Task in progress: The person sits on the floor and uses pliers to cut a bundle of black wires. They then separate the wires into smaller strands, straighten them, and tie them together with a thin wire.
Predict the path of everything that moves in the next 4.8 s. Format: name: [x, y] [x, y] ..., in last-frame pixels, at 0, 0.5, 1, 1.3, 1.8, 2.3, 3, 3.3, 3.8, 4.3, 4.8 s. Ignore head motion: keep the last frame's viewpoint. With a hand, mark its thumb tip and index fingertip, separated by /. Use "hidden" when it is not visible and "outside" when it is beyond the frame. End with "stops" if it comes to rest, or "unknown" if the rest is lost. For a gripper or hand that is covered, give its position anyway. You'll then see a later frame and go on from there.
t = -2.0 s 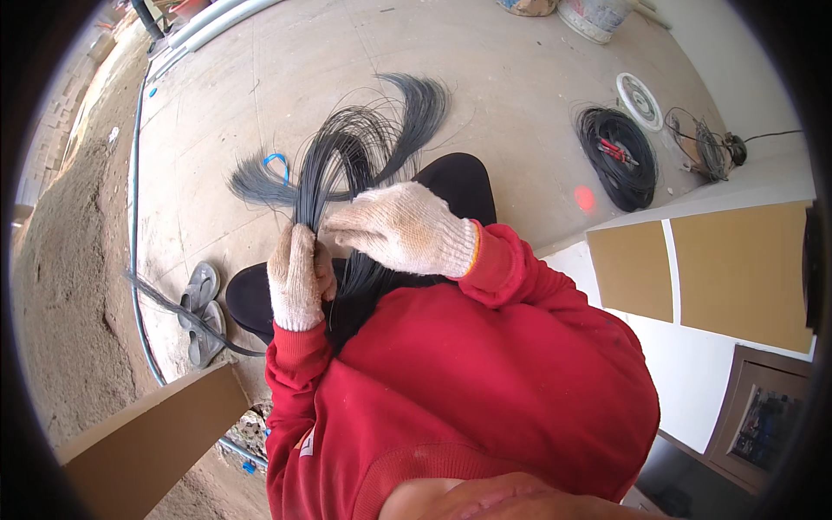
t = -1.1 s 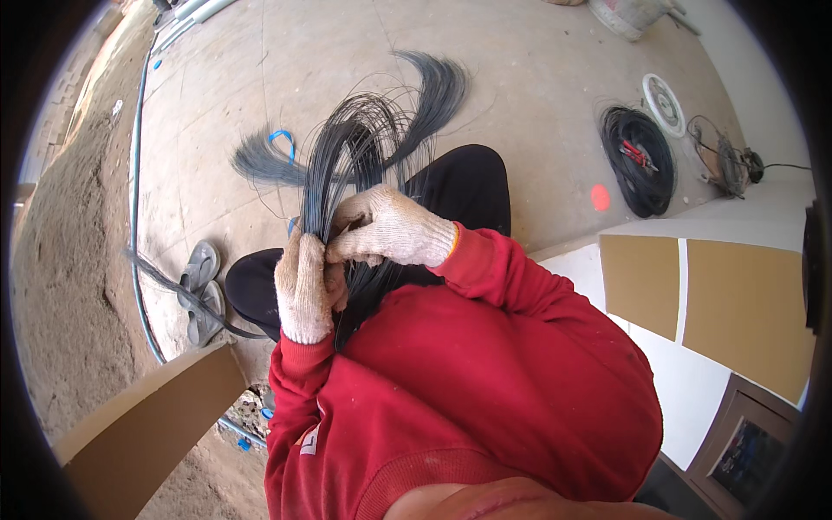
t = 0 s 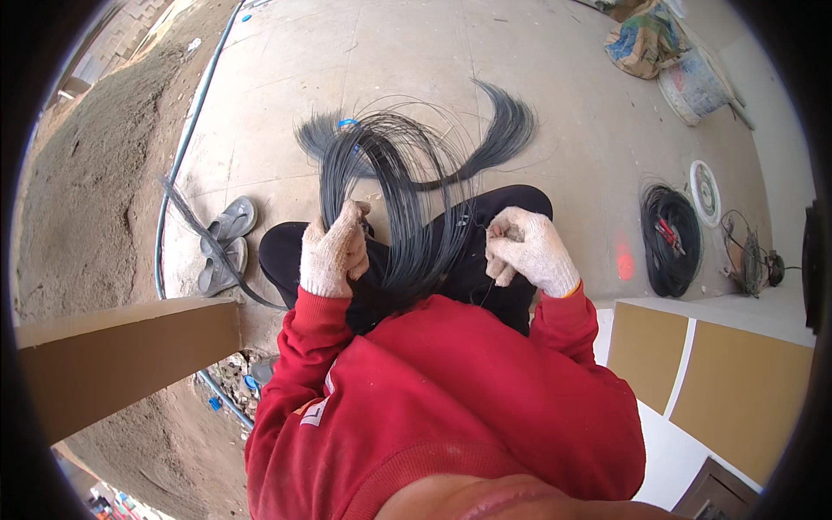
coiled bundle of black wire: [390, 195] [393, 195] [382, 182] [373, 197] [379, 200] [376, 196] [375, 201] [391, 196] [410, 199] [463, 203] [468, 193]
short thin tie wire: [490, 240] [430, 170] [415, 189] [416, 204] [423, 227] [421, 232] [417, 235] [426, 251] [436, 259] hidden hidden
left hand: [351, 202]/[368, 209] [380, 210]/[387, 205] [391, 201]/[396, 203] [381, 217]/[385, 206] [386, 218]/[394, 210] [379, 217]/[390, 209] [371, 209]/[379, 213] [397, 218]/[399, 222] [426, 230]/[425, 234] [474, 254]/[453, 250] [464, 238]/[448, 179]
right hand: [493, 242]/[495, 241] [455, 151]/[451, 148] [459, 156]/[450, 151] [448, 193]/[441, 193] [436, 221]/[434, 224] [439, 229]/[437, 238] [448, 235]/[442, 234] [462, 229]/[448, 210] [452, 259]/[446, 260] [448, 219]/[436, 211] [454, 216]/[443, 216]

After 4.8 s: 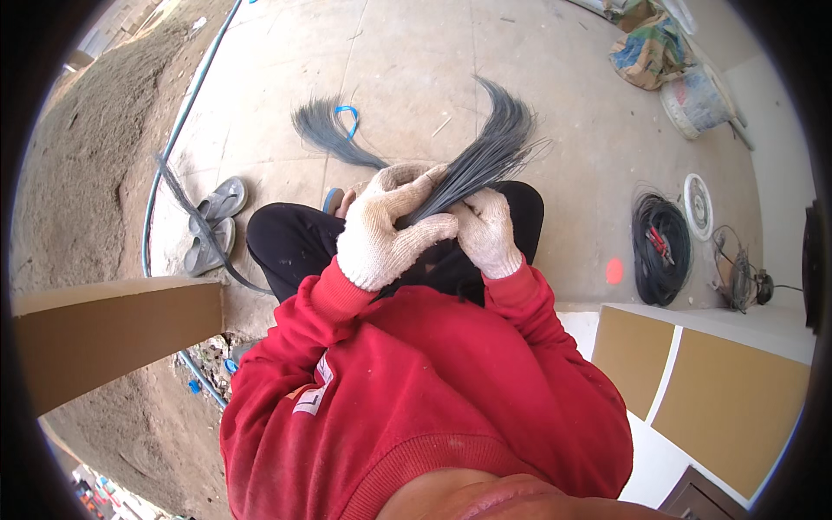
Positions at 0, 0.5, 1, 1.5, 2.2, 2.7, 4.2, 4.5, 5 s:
coiled bundle of black wire: [458, 182] [455, 183] [448, 177] [445, 178] [455, 204] [466, 176] [434, 209] [434, 213] [446, 187]
left hand: [451, 226]/[438, 167] [453, 196]/[445, 166] [440, 184]/[444, 171] [448, 196]/[449, 176] [452, 192]/[455, 159] [453, 197]/[458, 178] [444, 210]/[442, 196] [443, 211]/[443, 197] [471, 223]/[474, 199]
right hand: [443, 205]/[432, 205] [455, 203]/[461, 196] [470, 223]/[501, 188] [448, 204]/[473, 184] [458, 193]/[470, 172] [448, 194]/[454, 150] [454, 208]/[431, 199] [452, 210]/[440, 201] [495, 173]/[492, 160]

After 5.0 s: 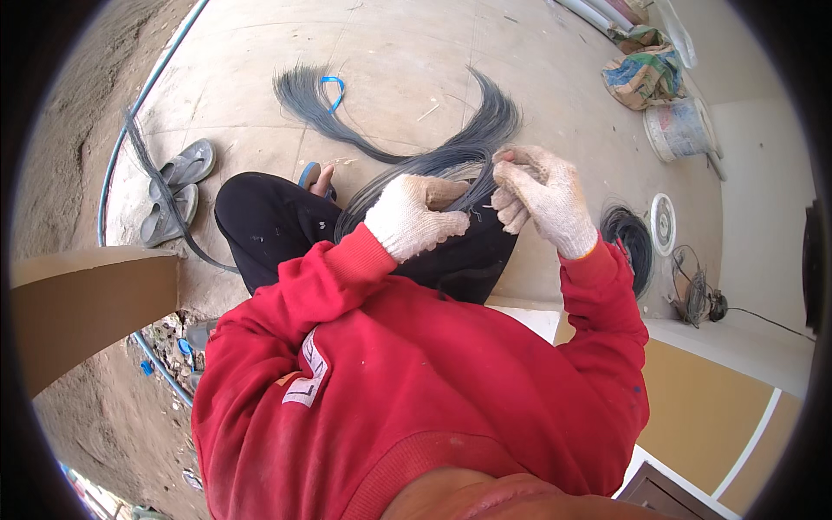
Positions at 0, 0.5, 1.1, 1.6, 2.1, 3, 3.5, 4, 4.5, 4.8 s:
coiled bundle of black wire: [435, 175] [432, 187] [472, 172] [672, 230] [626, 242] stops
long curved bundle of black wires: [403, 160] [403, 160] [403, 160] [403, 160] [410, 158] [405, 167] [395, 169] [396, 175] [398, 184] [397, 183]
left hand: [469, 219]/[472, 194] [447, 230]/[441, 173] [498, 261]/[530, 191] [449, 326]/[491, 235] [319, 168]/[337, 162] [359, 130]/[372, 131] [380, 140]/[382, 136] [378, 143]/[382, 145] [370, 150]/[369, 155] [375, 145]/[380, 147]
right hand: [503, 173]/[500, 159] [461, 223]/[469, 218] [599, 161]/[584, 146] [664, 202]/[678, 198] [410, 167]/[410, 160] [425, 138]/[433, 125] [383, 124]/[383, 117] [379, 126]/[387, 126] [382, 133]/[384, 129] [377, 137]/[374, 137]

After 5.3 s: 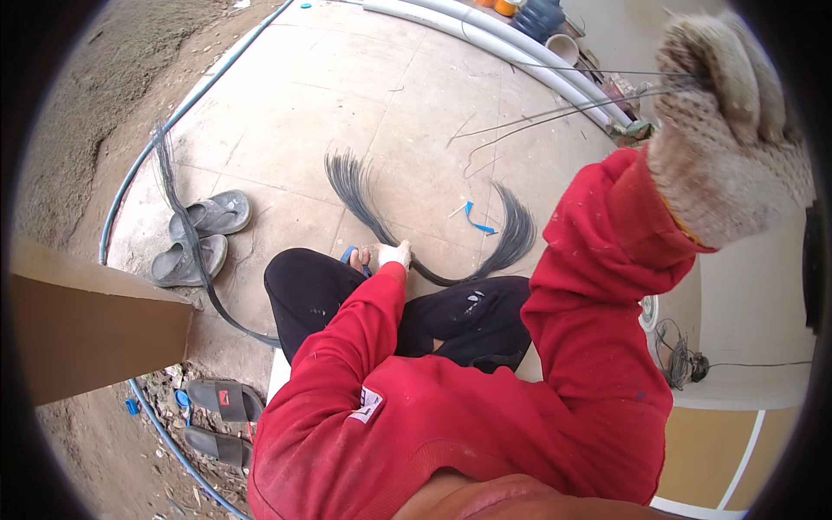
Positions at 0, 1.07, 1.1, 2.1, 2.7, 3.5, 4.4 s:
few thin black wire strands: [637, 94] [378, 328] [380, 328] [489, 318] [486, 310] [464, 318] [471, 321]
left hand: [404, 236]/[395, 245] [244, 372]/[203, 377] [274, 351]/[239, 342] [485, 326]/[484, 338] [456, 332]/[460, 329] [458, 324]/[460, 320] [467, 326]/[467, 329]
right hand: [705, 48]/[709, 54] [373, 338]/[366, 345] [375, 340]/[368, 346] [499, 298]/[496, 264] [532, 266]/[528, 250] [475, 308]/[469, 304] [477, 303]/[475, 290]

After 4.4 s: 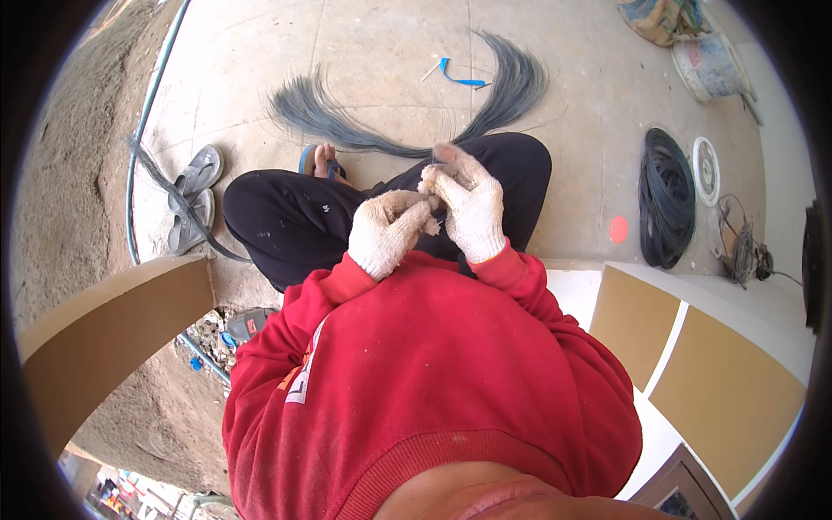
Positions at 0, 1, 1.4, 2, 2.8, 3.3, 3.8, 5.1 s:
few thin black wire strands: [434, 195] [437, 198] [442, 200] [452, 203] [465, 209] [472, 209] [475, 216] [462, 234]
left hand: [425, 204]/[433, 206] [432, 212]/[437, 215] [436, 215]/[442, 216] [439, 223]/[445, 224] [444, 231]/[448, 231] [442, 236]/[448, 236] [443, 242]/[447, 245] [446, 248]/[448, 242]
right hand: [436, 172]/[434, 156] [447, 170]/[451, 142] [458, 160]/[457, 140] [473, 159]/[466, 145] [497, 163]/[507, 139] [506, 167]/[511, 154] [520, 172]/[523, 157] [650, 186]/[654, 175]

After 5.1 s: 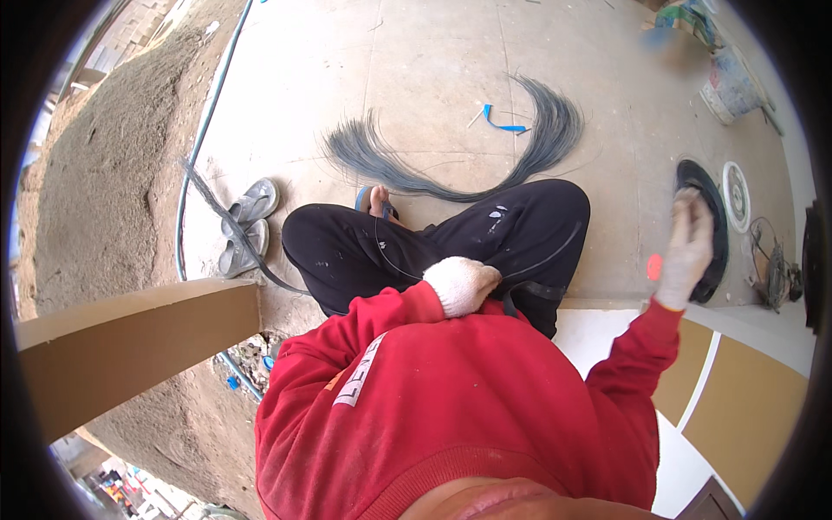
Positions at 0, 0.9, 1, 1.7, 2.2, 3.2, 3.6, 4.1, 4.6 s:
few thin black wire strands: [507, 274] [497, 263] [501, 263] [449, 288] [448, 275] [375, 184] [350, 227] [363, 216] [377, 172]
left hand: [492, 287]/[494, 282] [480, 275]/[485, 269] [482, 275]/[487, 268] [328, 285]/[325, 277] [382, 238]/[395, 239] [230, 165]/[246, 155] [190, 138]/[208, 130] [174, 120]/[196, 111] [189, 118]/[208, 111]

